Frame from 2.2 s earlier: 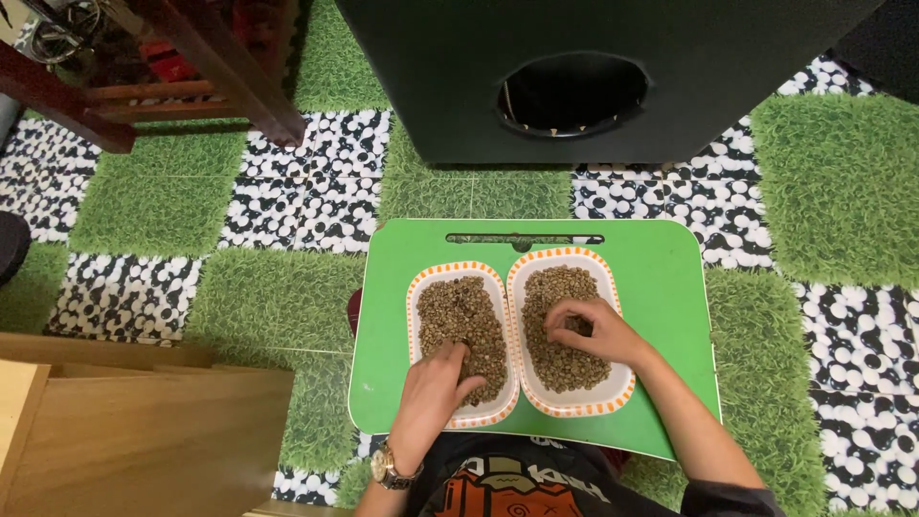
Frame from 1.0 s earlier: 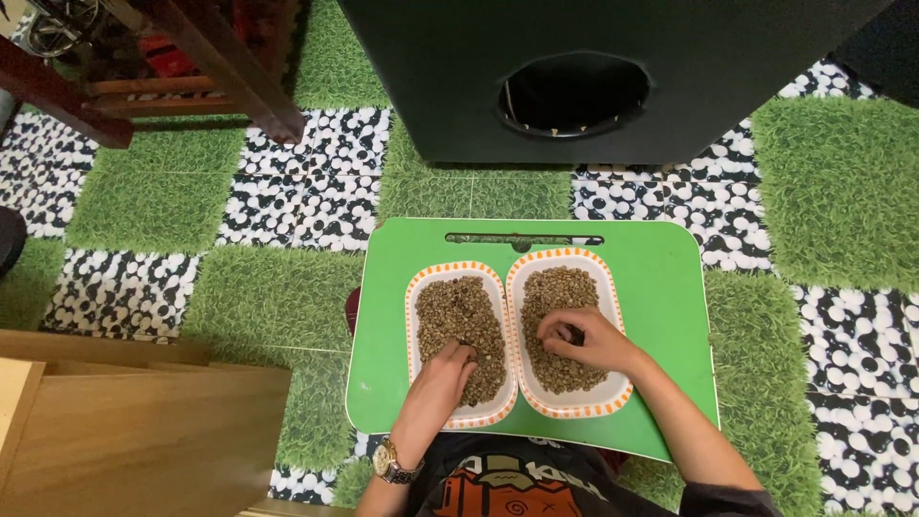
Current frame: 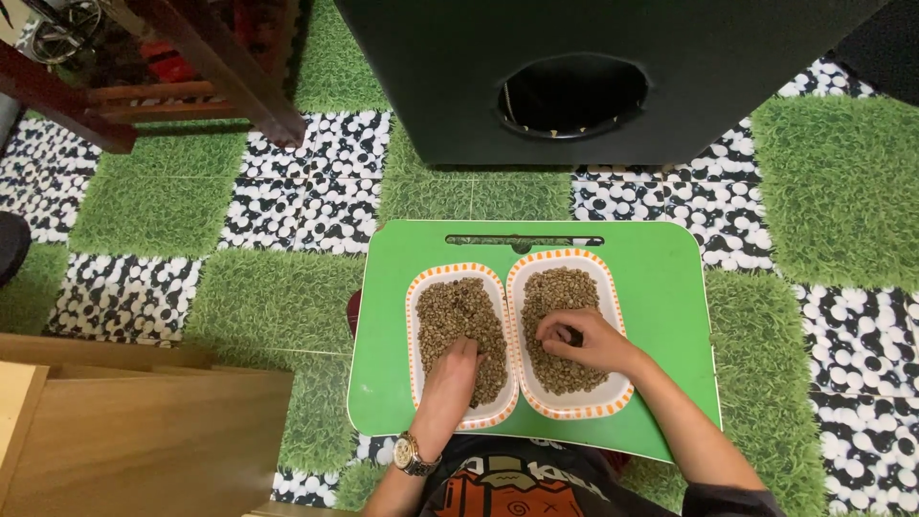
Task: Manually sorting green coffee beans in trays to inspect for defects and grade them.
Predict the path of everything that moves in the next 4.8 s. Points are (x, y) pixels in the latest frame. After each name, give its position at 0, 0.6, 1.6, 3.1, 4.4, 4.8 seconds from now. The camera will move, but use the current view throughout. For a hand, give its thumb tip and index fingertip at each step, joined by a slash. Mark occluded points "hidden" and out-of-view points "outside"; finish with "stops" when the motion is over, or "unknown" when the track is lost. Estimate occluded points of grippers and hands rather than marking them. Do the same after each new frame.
dark coffee bean: (478, 350) (477, 353) (542, 345) (548, 336) (545, 330) hidden
left hand: (482, 359)/(475, 359) (475, 360)/(473, 359) (536, 345)/(538, 342) (539, 333)/(544, 338) (538, 339)/(542, 313) (554, 363)/(545, 342)

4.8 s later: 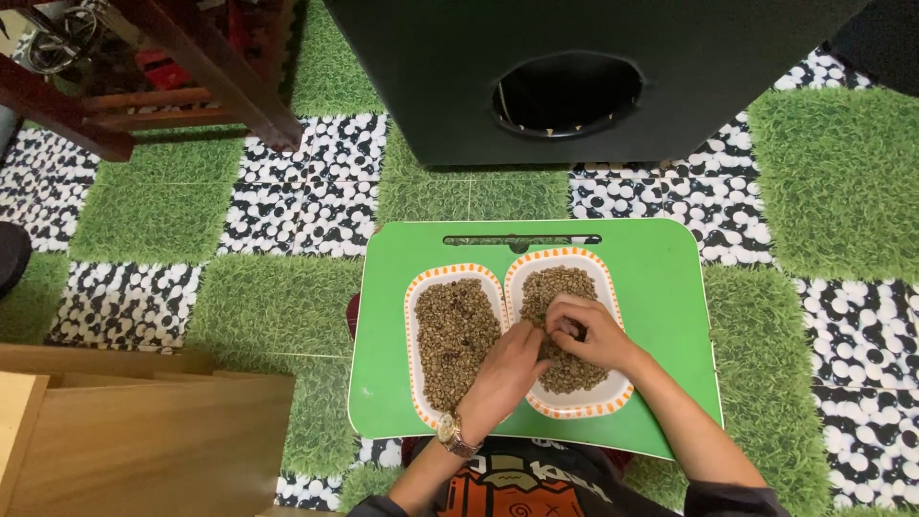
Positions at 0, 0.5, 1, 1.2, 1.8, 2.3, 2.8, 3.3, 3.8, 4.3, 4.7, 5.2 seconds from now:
left hand: (552, 364)/(543, 343) (561, 377)/(558, 328) (562, 391)/(574, 345) (570, 396)/(578, 345) (562, 394)/(575, 360) (587, 417)/(587, 372) (507, 355)/(499, 337) (501, 346)/(493, 339) (502, 342)/(494, 339) (494, 348)/(493, 340) (492, 355)/(493, 344) (492, 353)/(491, 348)

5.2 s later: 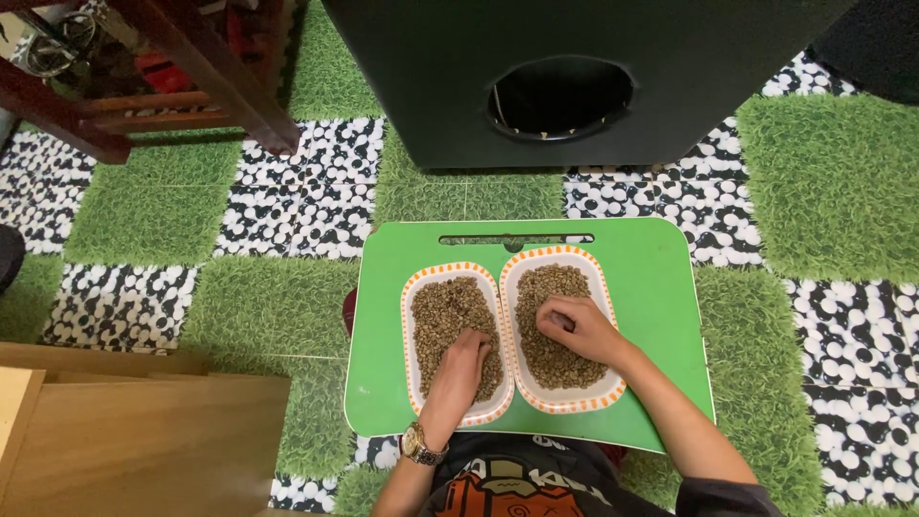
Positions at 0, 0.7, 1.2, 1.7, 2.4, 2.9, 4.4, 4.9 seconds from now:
coffee bean: hidden hidden (493, 348) (522, 345) (536, 336) (541, 331) hidden hidden
left hand: (487, 350)/(486, 346) (490, 353)/(488, 348) (490, 353)/(492, 347) (514, 349)/(524, 344) (525, 344)/(536, 337) (524, 345)/(537, 332) (548, 347)/(539, 350) (555, 344)/(550, 354)
right hand: (539, 327)/(538, 326) (540, 324)/(540, 323) (541, 321)/(542, 318) (537, 327)/(531, 325) (538, 337)/(534, 335) (538, 334)/(537, 331) (548, 313)/(551, 307) (546, 313)/(550, 309)

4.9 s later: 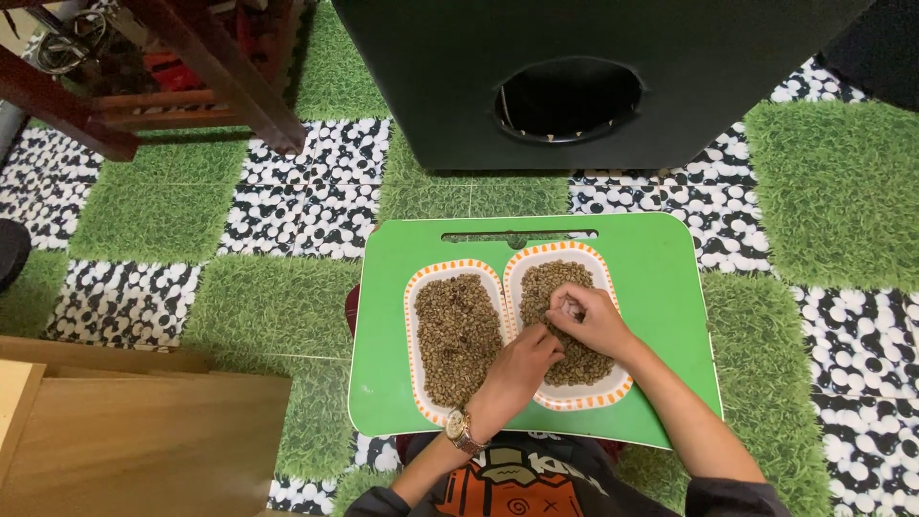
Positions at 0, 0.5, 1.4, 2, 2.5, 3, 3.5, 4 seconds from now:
coffee bean: hidden hidden hidden hidden (479, 348) (536, 327) (536, 328) hidden
left hand: (559, 343)/(553, 354) (501, 334)/(495, 335) (461, 366)/(454, 357) (462, 365)/(457, 358) (481, 357)/(478, 360) (537, 334)/(535, 333) (531, 330)/(530, 334) (544, 340)/(546, 344)
right hand: (550, 314)/(553, 310) (550, 314)/(555, 311) (546, 317)/(550, 314) (547, 317)/(550, 314) (544, 319)/(544, 319) (539, 330)/(540, 333) (542, 327)/(544, 327) (543, 317)/(545, 314)

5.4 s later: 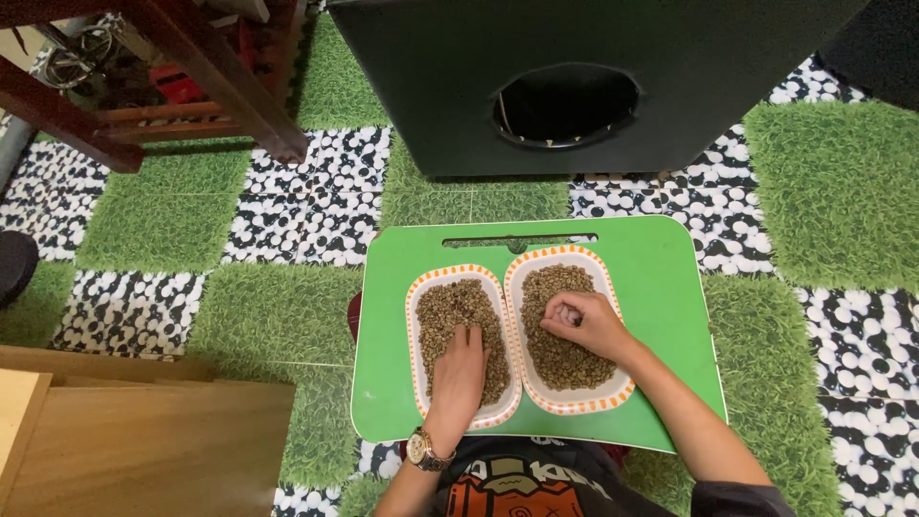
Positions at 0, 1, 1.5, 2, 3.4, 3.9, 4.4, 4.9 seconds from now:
coffee bean: hidden hidden (491, 346) (536, 336) (550, 318) hidden hidden hidden
left hand: (484, 352)/(474, 336) (490, 349)/(489, 347) (489, 352)/(487, 350) (535, 337)/(533, 335) (548, 331)/(547, 327) (556, 357)/(571, 342) (516, 352)/(505, 346) (441, 372)/(444, 361)
right hand: (545, 325)/(547, 320) (546, 325)/(549, 323) (545, 325)/(548, 321) (541, 336)/(545, 325) (554, 308)/(547, 313) (556, 302)/(546, 310) (553, 316)/(547, 315) (550, 318)/(543, 315)

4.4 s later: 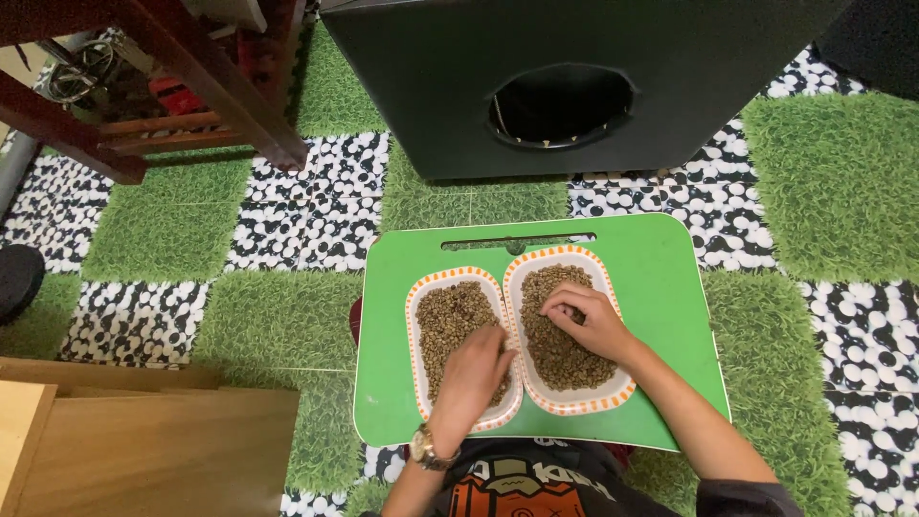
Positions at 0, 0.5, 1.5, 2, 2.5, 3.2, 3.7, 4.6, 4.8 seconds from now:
left hand: (513, 352)/(503, 346) (439, 374)/(442, 363) (453, 376)/(457, 364) (453, 374)/(454, 362) (438, 381)/(448, 364) (442, 381)/(447, 370) (440, 381)/(447, 365) (450, 371)/(453, 370) (451, 372)/(453, 370)
right hand: (550, 315)/(543, 314) (546, 317)/(539, 315) (589, 271)/(583, 268) (620, 224)/(640, 209) (622, 224)/(636, 208) (624, 228)/(639, 212) stops

